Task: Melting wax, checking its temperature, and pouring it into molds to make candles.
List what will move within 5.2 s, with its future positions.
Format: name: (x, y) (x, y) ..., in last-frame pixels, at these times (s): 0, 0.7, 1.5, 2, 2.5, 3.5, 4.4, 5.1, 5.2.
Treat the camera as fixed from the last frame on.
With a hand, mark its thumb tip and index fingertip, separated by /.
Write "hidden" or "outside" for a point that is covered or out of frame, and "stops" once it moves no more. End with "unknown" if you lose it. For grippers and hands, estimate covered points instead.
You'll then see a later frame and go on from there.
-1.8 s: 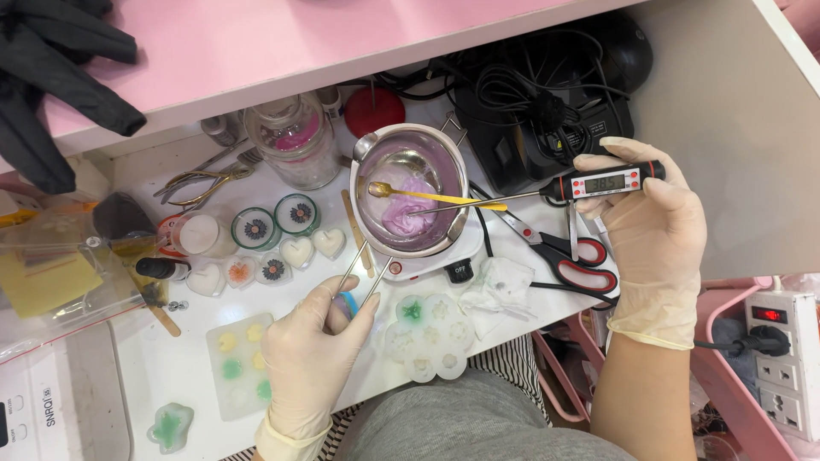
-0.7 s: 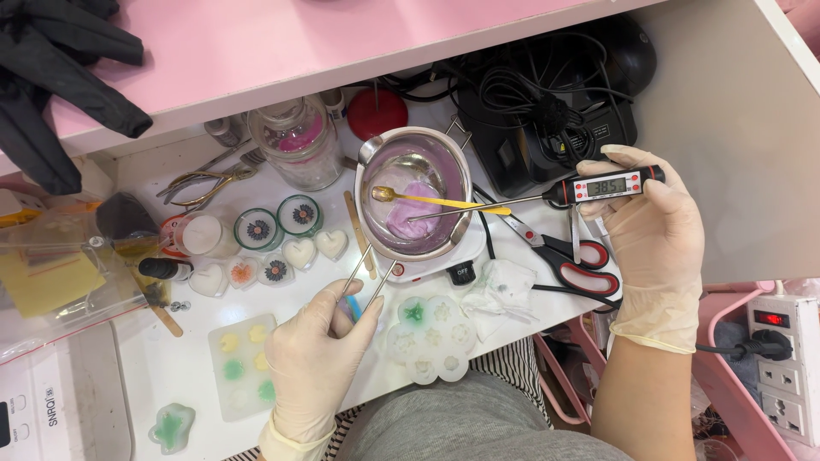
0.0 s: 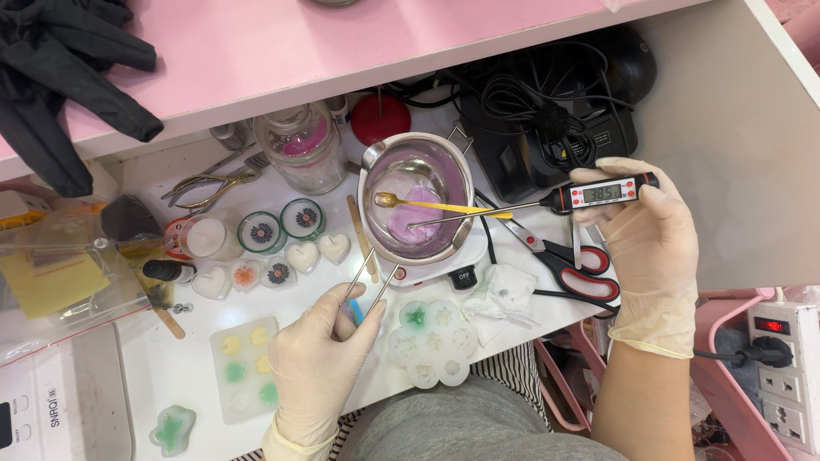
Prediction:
right hand: (649, 189)/(608, 165) (608, 208)/(606, 170) (613, 206)/(609, 167) (614, 207)/(609, 165) (619, 209)/(611, 163) (619, 210)/(611, 165) (602, 214)/(609, 166) (589, 221)/(606, 167) (590, 219)/(608, 167)

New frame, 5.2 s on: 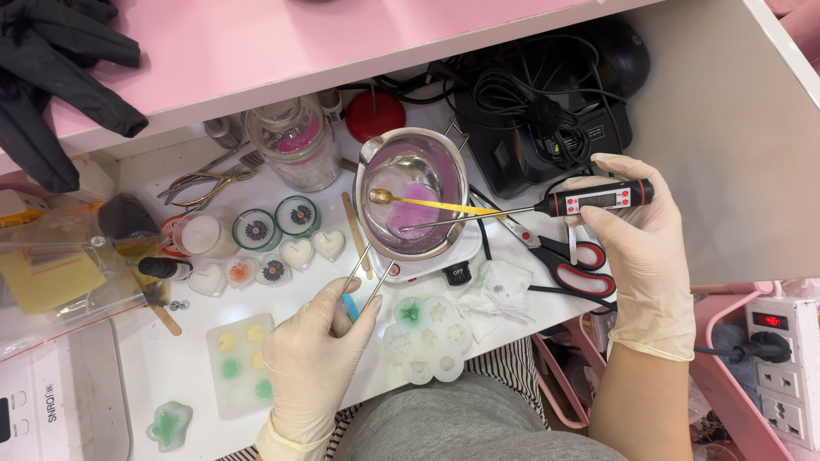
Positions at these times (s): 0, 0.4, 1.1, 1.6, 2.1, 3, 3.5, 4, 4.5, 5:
right hand: (585, 212)/(602, 160) (589, 207)/(611, 162) (598, 205)/(622, 158) (606, 203)/(616, 158) (611, 206)/(611, 155) (628, 205)/(624, 154) (627, 202)/(615, 151) (665, 178)/(615, 155) (670, 175)/(620, 155) (672, 179)/(623, 153)

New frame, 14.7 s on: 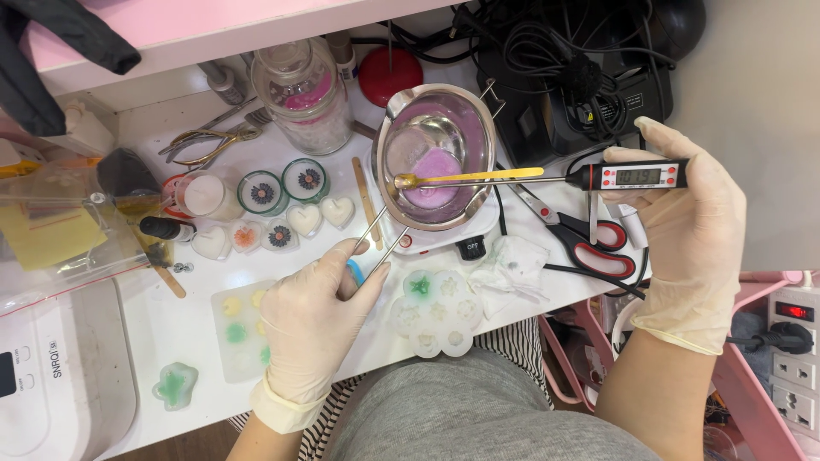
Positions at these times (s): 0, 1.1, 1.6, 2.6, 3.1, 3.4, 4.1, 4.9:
steel melting pot with wire handle: (434, 156) (431, 156) (417, 158) (422, 154) stops
digital probe thermometer: (630, 177) (642, 183) (668, 187) (776, 315) (699, 311) (693, 308) (554, 234) (498, 229)
blue square mold with purple wax: (351, 279) (351, 279) (351, 279) (351, 279) (351, 279) (351, 279) (351, 279) (318, 306)
crumpled white tissue: (514, 269) (514, 269) (514, 269) (514, 269) (516, 257) (513, 257) (497, 269) (489, 280)
left hand: (381, 271)/(361, 246) (377, 271)/(359, 245) (370, 268)/(341, 235) (483, 335)/(479, 326) (501, 299)/(514, 265) (503, 319)/(506, 254) (489, 341)/(494, 312) (325, 333)/(279, 293)
right hand: (706, 160)/(647, 135) (716, 166)/(652, 148) (746, 187)/(693, 166) outside (719, 313)/(722, 310) (712, 310)/(716, 306) (564, 255)/(546, 230) (547, 193)/(539, 178)

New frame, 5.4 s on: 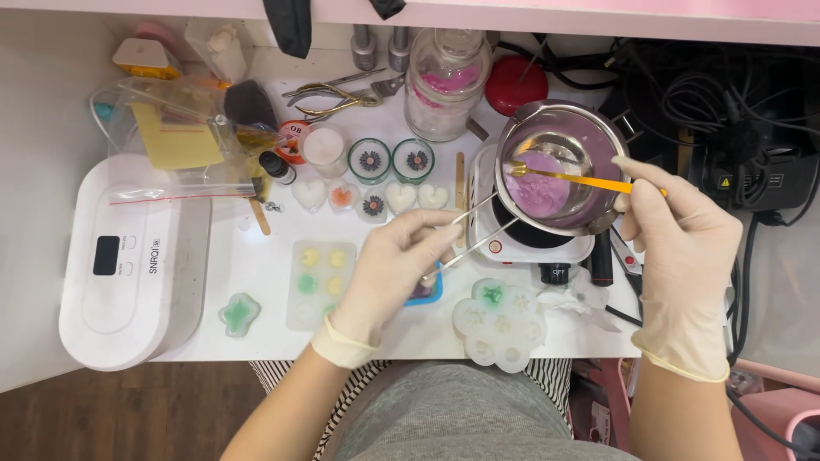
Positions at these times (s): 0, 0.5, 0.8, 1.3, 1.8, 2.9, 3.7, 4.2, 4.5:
long gold stirring spoon: (589, 181) (629, 188) (623, 171) (609, 184) (623, 188) (593, 198) (610, 187) stops
blue square mold with purple wax: (420, 284) (420, 284) (420, 284) (420, 284) (416, 282) (439, 291) (460, 291) (412, 286) (412, 293)
left hand: (451, 231)/(459, 220) (436, 197)/(442, 200) (446, 222)/(419, 161) (373, 286)/(364, 272) (388, 274)/(380, 281) (408, 278)/(418, 265) (429, 276)/(443, 258) (394, 279)/(385, 257) (400, 237)/(376, 193)
right hand: (636, 184)/(627, 164) (708, 168)/(678, 176) (698, 167)/(674, 165) (691, 157)/(667, 162) (696, 174)/(673, 171) (677, 172)/(650, 177) (688, 173)/(663, 176) (674, 185)/(650, 189) (681, 188)/(655, 189)

